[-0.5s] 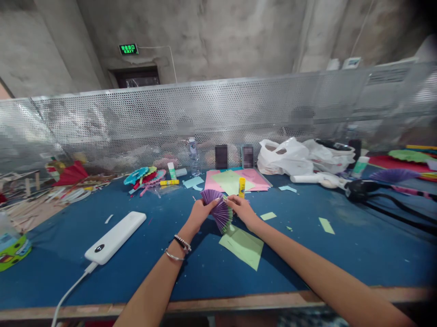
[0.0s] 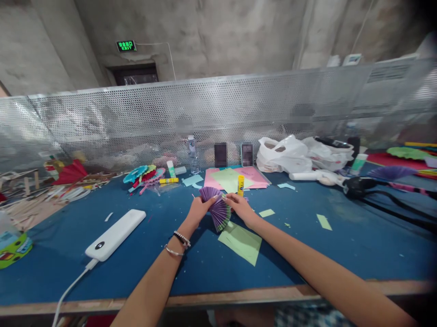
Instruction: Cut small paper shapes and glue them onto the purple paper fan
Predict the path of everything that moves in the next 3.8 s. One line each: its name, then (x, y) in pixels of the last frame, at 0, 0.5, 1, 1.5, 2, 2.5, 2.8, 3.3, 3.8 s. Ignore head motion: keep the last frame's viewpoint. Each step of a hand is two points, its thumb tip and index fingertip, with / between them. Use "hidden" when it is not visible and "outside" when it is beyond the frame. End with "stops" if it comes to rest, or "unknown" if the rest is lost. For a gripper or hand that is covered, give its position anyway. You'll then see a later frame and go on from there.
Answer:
yellow glue stick: (240, 185) (240, 185) (242, 186) (247, 184) (247, 184) (246, 184) (248, 183) (251, 179) (238, 188)
right hand: (224, 199)/(223, 200) (227, 194)/(225, 196) (238, 187)/(240, 186) (244, 181)/(244, 182) (243, 182)/(244, 185) (243, 183)/(244, 185) (245, 180)/(245, 183) (244, 180)/(244, 177) (230, 193)/(230, 186)

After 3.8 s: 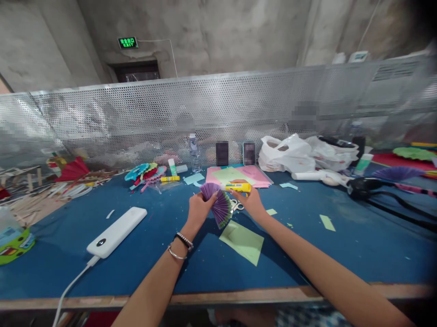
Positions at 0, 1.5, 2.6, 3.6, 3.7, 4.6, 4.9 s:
purple pleated paper fan: (219, 203) (210, 199) (211, 197) (211, 199) (211, 199) (207, 200) (208, 201)
yellow glue stick: (240, 187) (235, 189) hidden (233, 195) (233, 194) (256, 182) (253, 186)
left hand: (217, 193)/(212, 200) (215, 193)/(209, 192) (216, 194)/(213, 192) (218, 197)/(216, 195) (219, 197)/(216, 194) (213, 193)/(206, 192) (213, 193)/(206, 193)

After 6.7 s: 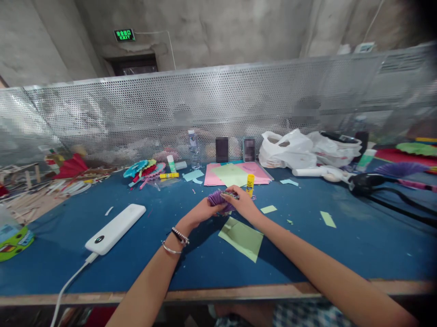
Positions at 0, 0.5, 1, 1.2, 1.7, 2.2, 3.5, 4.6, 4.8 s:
purple pleated paper fan: (217, 199) (217, 202) (202, 193) (198, 193) (202, 198) (192, 204) stops
left hand: (227, 205)/(227, 202) (230, 215)/(227, 197) (213, 186)/(207, 200) (208, 182)/(205, 198) (213, 195)/(205, 197) (214, 190)/(212, 192) (224, 195)/(223, 195) (222, 196)/(219, 191) (224, 199)/(223, 194)
right hand: (224, 194)/(225, 194) (218, 204)/(218, 197) (232, 187)/(231, 187) (230, 192)/(229, 191) (230, 205)/(227, 206) (230, 189)/(232, 193) (226, 193)/(226, 199) (221, 203)/(224, 202) (221, 204)/(225, 203)

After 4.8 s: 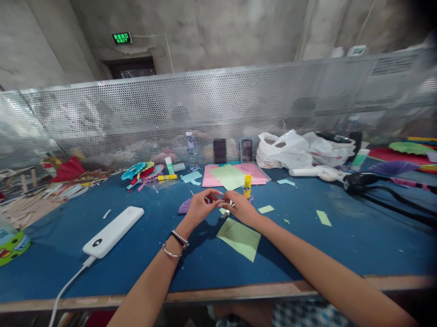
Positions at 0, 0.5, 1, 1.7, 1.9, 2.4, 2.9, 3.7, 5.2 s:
left hand: (222, 200)/(221, 195) (220, 197)/(217, 191) (221, 196)/(226, 203) (223, 200)/(224, 203) (224, 202)/(221, 209) (224, 202)/(225, 211) (222, 199)/(219, 209) (221, 198)/(217, 208) (220, 195)/(221, 206)
right hand: (219, 205)/(223, 204) (223, 201)/(220, 198) (227, 197)/(225, 200) (223, 203)/(227, 205) (224, 203)/(227, 206) (226, 200)/(228, 207) (223, 203)/(227, 211) (222, 204)/(222, 211) (221, 206)/(222, 200)

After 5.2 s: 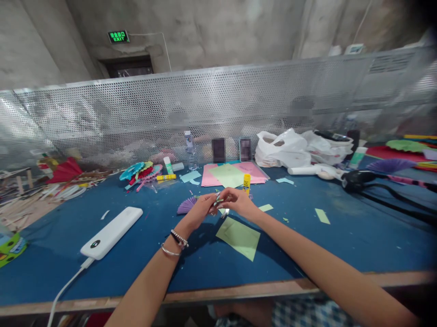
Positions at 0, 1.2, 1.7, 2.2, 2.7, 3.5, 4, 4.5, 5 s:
small green paper piece: (218, 200) (220, 194) (220, 194) (220, 195) (221, 195) (222, 195) (222, 195) (222, 197) (212, 191)
left hand: (219, 194)/(220, 205) (219, 195)/(223, 195) (219, 195)/(222, 195) (220, 197)/(223, 196) (224, 201)/(225, 198) (223, 197)/(225, 200) (223, 198)/(224, 201) (225, 198)/(226, 205) (214, 189)/(214, 196)
right hand: (220, 206)/(221, 200) (226, 194)/(221, 194) (225, 194)/(220, 194) (223, 194)/(220, 192) (222, 193)/(223, 196) (223, 192)/(223, 197) (223, 192)/(223, 198) (222, 194)/(224, 199) (236, 201)/(227, 199)

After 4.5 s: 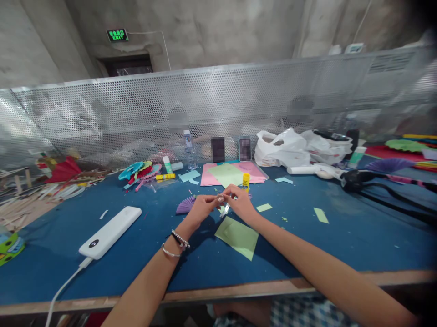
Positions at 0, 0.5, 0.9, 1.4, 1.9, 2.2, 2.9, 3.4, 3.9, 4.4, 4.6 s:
white-handled scissors: (226, 209) (226, 209) (229, 206) (222, 204) (217, 203) stops
small green paper piece: (221, 196) (211, 190) (204, 185) (204, 185) (205, 187) (208, 188) stops
left hand: (223, 198)/(225, 204) (213, 188)/(213, 195) (204, 185)/(205, 184) (202, 184)/(205, 185) (204, 184)/(208, 185) (204, 185)/(211, 187) (209, 188)/(214, 188) (209, 189)/(216, 192) (208, 189)/(215, 193) stops
right hand: (221, 194)/(223, 199) (235, 201)/(226, 198) (237, 202)/(229, 201) (221, 207)/(222, 205) (219, 208)/(218, 209) (215, 210)/(215, 210) (216, 208)/(218, 212) stops

